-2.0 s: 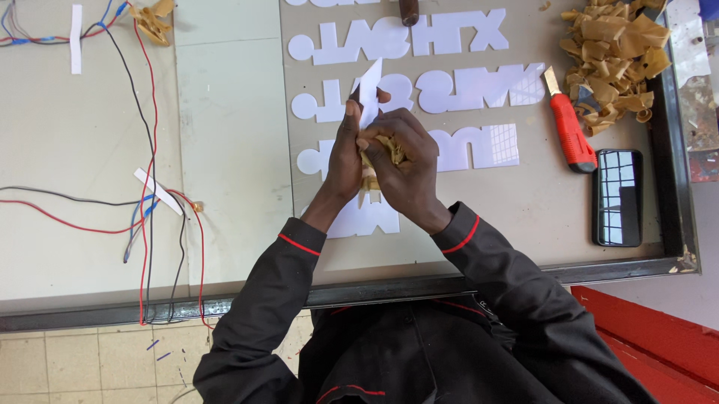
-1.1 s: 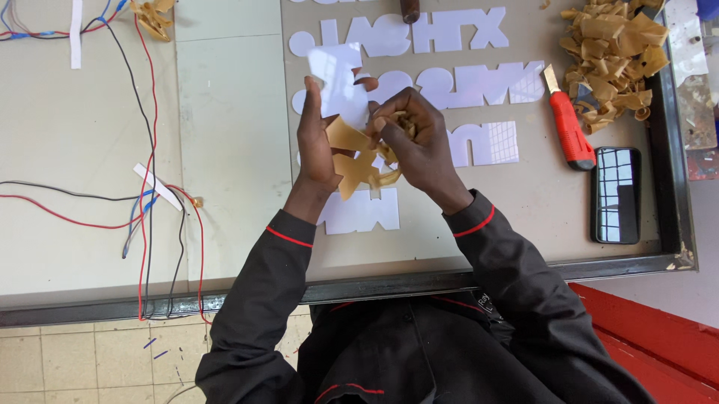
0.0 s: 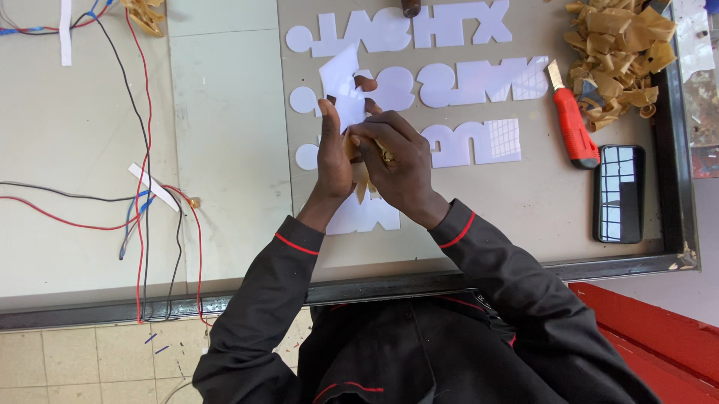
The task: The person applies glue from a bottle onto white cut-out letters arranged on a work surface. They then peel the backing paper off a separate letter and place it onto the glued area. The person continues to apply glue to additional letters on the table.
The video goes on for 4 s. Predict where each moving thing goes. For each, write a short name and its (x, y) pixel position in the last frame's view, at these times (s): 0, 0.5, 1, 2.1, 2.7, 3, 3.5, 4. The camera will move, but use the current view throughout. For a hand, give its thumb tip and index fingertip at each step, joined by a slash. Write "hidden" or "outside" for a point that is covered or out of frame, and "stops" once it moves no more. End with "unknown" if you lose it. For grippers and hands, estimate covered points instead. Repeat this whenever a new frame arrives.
white MAX letter cut-out: (346, 101) (335, 99) (313, 100) (307, 100) (290, 95) (288, 96) stops
brown backing paper: (370, 160) (353, 163) (355, 160) (346, 163) (335, 159) (338, 162) (394, 149) (383, 150)
left hand: (322, 107)/(355, 82) (287, 80)/(357, 75) (267, 83)/(313, 71) (273, 99)/(320, 75) (242, 92)/(298, 70) (236, 88)/(284, 67) (231, 77)/(283, 58) (235, 95)/(295, 62)
right hand: (360, 140)/(354, 138) (363, 135)/(349, 145) (391, 140)/(375, 146) (365, 160)/(361, 155) (346, 150)/(338, 146) (349, 153)/(344, 154) (391, 111)/(387, 119) (350, 146)/(386, 166)

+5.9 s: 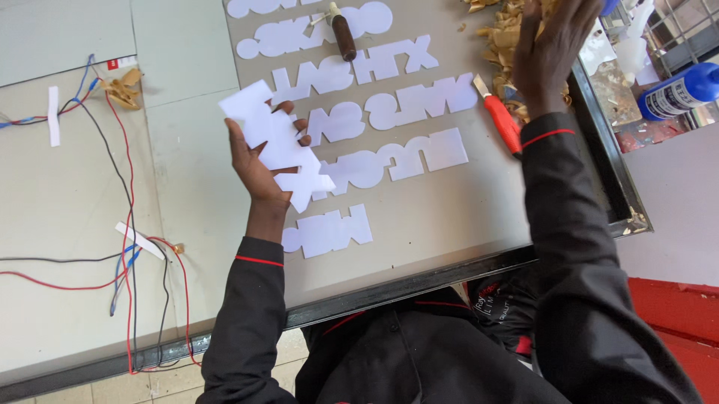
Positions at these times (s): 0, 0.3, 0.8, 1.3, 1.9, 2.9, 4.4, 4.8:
white MAX letter cut-out: (279, 144) (285, 142) (289, 138) (316, 129) (400, 30) outside (418, 12) outside
left hand: (229, 123)/(270, 109) (239, 123)/(287, 107) (251, 125)/(269, 110) (292, 119)/(279, 105) (384, 32)/outside outside (373, 30)/(379, 51) (368, 28)/(349, 0)

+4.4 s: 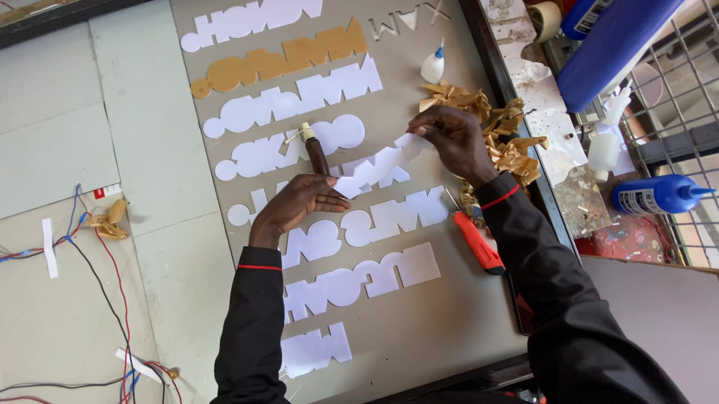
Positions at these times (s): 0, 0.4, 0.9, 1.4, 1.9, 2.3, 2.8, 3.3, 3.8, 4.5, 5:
white MAX letter cut-out: (379, 166) (361, 136) (364, 134) (369, 135) (380, 125) (387, 121) (329, 81) (355, 33) outside outside outside
small white glue bottle with blue tip: (433, 67) (433, 67) (433, 67) (433, 67) (433, 67) (433, 67) (433, 67) (428, 57) (466, 22) outside (432, 2)
left hand: (337, 183)/(344, 198) (333, 178)/(314, 150) (341, 181)/(322, 151) (316, 135)/(333, 154) (338, 156)/(336, 135) (361, 173)/(343, 134) (309, 140)/(279, 107) (332, 90)/(306, 54) (398, 34)/outside (352, 22)/(329, 1) (349, 20)/outside
right hand: (415, 131)/(410, 129) (461, 84)/(451, 79) (414, 122)/(411, 107) (419, 120)/(411, 127) (443, 111)/(424, 106) (446, 112)/(432, 98) (437, 78)/(467, 43) (428, 69)/(413, 60) (459, 16)/outside outside (419, 4)/outside

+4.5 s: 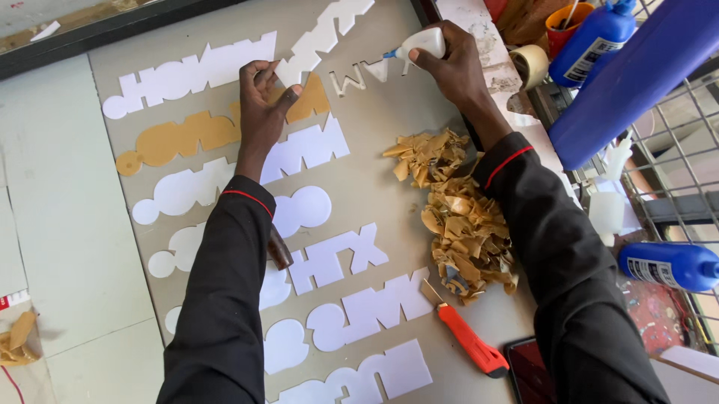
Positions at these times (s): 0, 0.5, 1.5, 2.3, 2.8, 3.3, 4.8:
small white glue bottle with blue tip: (421, 46) (399, 51) (398, 54) (406, 50) (413, 47) (418, 44) (434, 40)
right hand: (403, 51)/(414, 38) (384, 58)/(391, 42) (382, 61)/(387, 44) (388, 58)/(398, 46) (395, 53)/(405, 43) (398, 48)/(409, 41) (415, 38)/(432, 33)

